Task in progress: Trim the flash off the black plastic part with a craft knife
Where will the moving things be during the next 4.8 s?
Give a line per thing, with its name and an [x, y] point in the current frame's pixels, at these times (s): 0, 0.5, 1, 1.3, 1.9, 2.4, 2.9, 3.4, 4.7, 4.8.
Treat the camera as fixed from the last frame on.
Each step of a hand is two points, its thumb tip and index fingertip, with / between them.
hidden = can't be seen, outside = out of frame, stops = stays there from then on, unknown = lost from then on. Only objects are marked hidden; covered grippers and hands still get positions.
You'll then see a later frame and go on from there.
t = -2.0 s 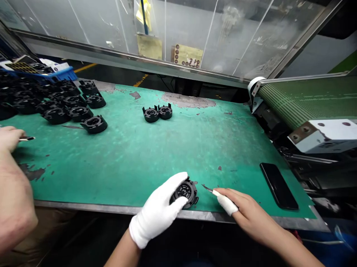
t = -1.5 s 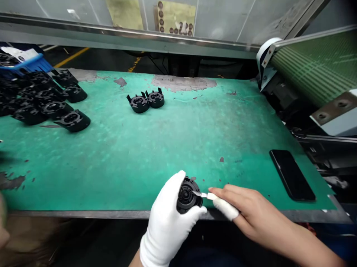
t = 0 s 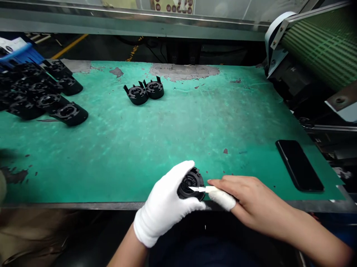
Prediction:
metal craft knife: [208, 190] [205, 179] [205, 186] [208, 183] [206, 179] [207, 187] [205, 191] [207, 184] [211, 180] [212, 182]
left hand: [203, 203]/[191, 165] [203, 203]/[188, 161] [203, 204]/[188, 163] [205, 204]/[189, 162] [205, 203]/[190, 164] [205, 202]/[190, 162] [206, 206]/[191, 164] [206, 208]/[192, 164] [209, 198]/[190, 163] [209, 198]/[190, 163]
right hand: [223, 195]/[207, 189] [224, 186]/[205, 177] [227, 193]/[207, 180] [226, 191]/[208, 181] [228, 188]/[209, 175] [219, 196]/[209, 199] [222, 200]/[217, 206] [225, 191]/[224, 198] [231, 183]/[226, 188] [233, 187]/[228, 192]

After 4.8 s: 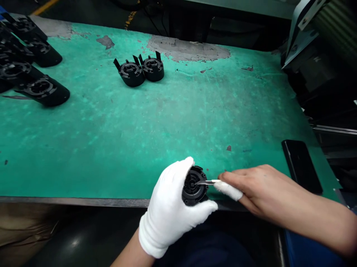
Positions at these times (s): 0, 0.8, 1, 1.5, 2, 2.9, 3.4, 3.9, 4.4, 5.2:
round black plastic part: [195, 185] [197, 179] [200, 177] [200, 177] [201, 177] [200, 173] stops
metal craft knife: [213, 182] [212, 158] [214, 161] [220, 177] [222, 182] [213, 151] [220, 173] [221, 184] [219, 182] [216, 173]
left hand: [209, 200]/[191, 162] [213, 212]/[184, 177] [210, 212]/[178, 177] [212, 192]/[193, 156] [213, 194]/[200, 161] [215, 226]/[188, 188] [214, 187]/[193, 152] [215, 188]/[194, 154] [214, 187]/[193, 156] [211, 186]/[200, 164]
right hand: [235, 188]/[230, 194] [218, 177]/[207, 163] [231, 175]/[212, 165] [241, 188]/[220, 179] [241, 197]/[222, 184] [226, 169]/[209, 152] [240, 188]/[218, 174] [239, 199]/[218, 185] [237, 198]/[216, 185] [234, 181]/[218, 169]

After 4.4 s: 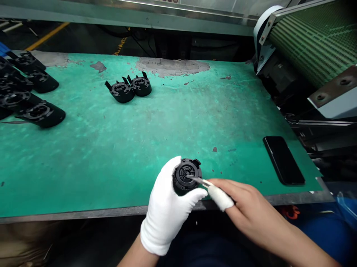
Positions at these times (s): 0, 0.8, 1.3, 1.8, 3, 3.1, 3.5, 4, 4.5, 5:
round black plastic part: [187, 176] [187, 176] [188, 176] [188, 176] [181, 175] [181, 174] [183, 182] stops
metal craft knife: [205, 182] [203, 175] [208, 182] [211, 176] [201, 173] [201, 171] [205, 190] [200, 191] [199, 186] [199, 190]
left hand: [200, 188]/[179, 160] [198, 187]/[185, 167] [201, 185]/[182, 169] [200, 183]/[183, 168] [184, 190]/[187, 159] [186, 189]/[188, 159] [197, 193]/[178, 164] [197, 193]/[178, 165] [195, 193]/[182, 165] [198, 194]/[181, 161]
right hand: [221, 195]/[202, 186] [220, 180]/[205, 170] [225, 187]/[210, 178] [226, 185]/[214, 174] [218, 175]/[203, 168] [218, 175]/[204, 166] [227, 202]/[203, 187] [223, 204]/[197, 194] [223, 200]/[199, 187] [219, 200]/[201, 201]

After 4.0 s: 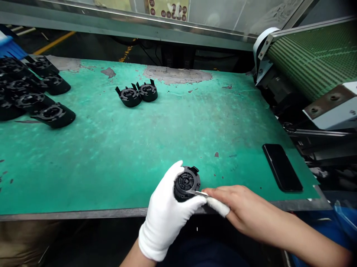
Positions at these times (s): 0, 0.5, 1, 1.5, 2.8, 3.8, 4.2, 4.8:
metal craft knife: [202, 194] [202, 190] [202, 193] [213, 180] [203, 178] [206, 192] [200, 196] [199, 192]
left hand: [200, 196]/[183, 168] [198, 195]/[187, 168] [202, 197]/[186, 164] [197, 194]/[167, 161] [195, 194]/[183, 164] [186, 199]/[176, 163] [190, 196]/[177, 163] [191, 198]/[179, 164]
right hand: [225, 208]/[200, 197] [225, 204]/[201, 190] [222, 203]/[204, 204] [227, 185]/[212, 179] [219, 185]/[204, 175] [228, 203]/[204, 190] [225, 211]/[199, 195] [222, 205]/[197, 191]

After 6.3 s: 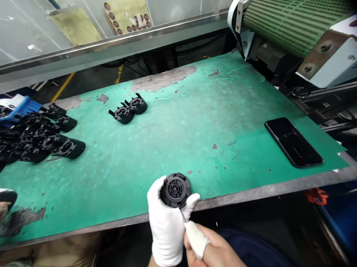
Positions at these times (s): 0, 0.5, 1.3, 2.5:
round black plastic part: [176, 191] [178, 194] [174, 184] [185, 210]
metal craft knife: [185, 220] [223, 182] [198, 180] [214, 204]
left hand: [192, 194]/[163, 180] [185, 199]/[164, 178] [184, 187]/[163, 168] [171, 216]/[172, 185]
right hand: [184, 226]/[186, 248] [222, 185]/[218, 207] [213, 182]/[197, 176] [193, 226]/[187, 199]

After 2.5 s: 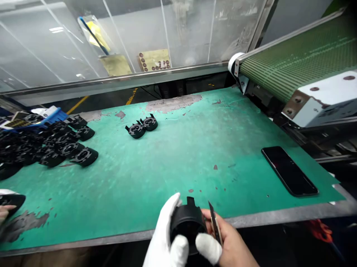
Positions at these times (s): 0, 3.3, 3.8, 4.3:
round black plastic part: [188, 225] hidden hidden [199, 236]
metal craft knife: [215, 223] [212, 230] stops
right hand: [194, 242]/[189, 216] [215, 228]/[208, 247] [213, 232]/[210, 251] [214, 232]/[216, 255]

